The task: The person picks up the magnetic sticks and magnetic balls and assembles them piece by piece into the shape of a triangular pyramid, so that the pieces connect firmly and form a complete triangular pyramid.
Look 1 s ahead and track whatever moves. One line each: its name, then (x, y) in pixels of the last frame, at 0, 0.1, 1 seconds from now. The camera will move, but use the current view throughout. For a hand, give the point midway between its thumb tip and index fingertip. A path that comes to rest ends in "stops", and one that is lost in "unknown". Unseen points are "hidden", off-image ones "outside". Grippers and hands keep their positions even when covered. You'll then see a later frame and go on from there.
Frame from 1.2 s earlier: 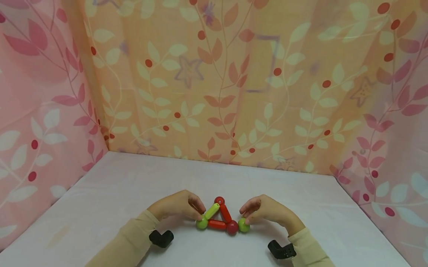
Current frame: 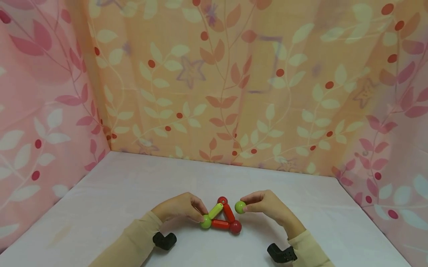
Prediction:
green magnetic ball: (240, 208) (238, 204) (225, 199)
right hand: (240, 206) (238, 202) (226, 197)

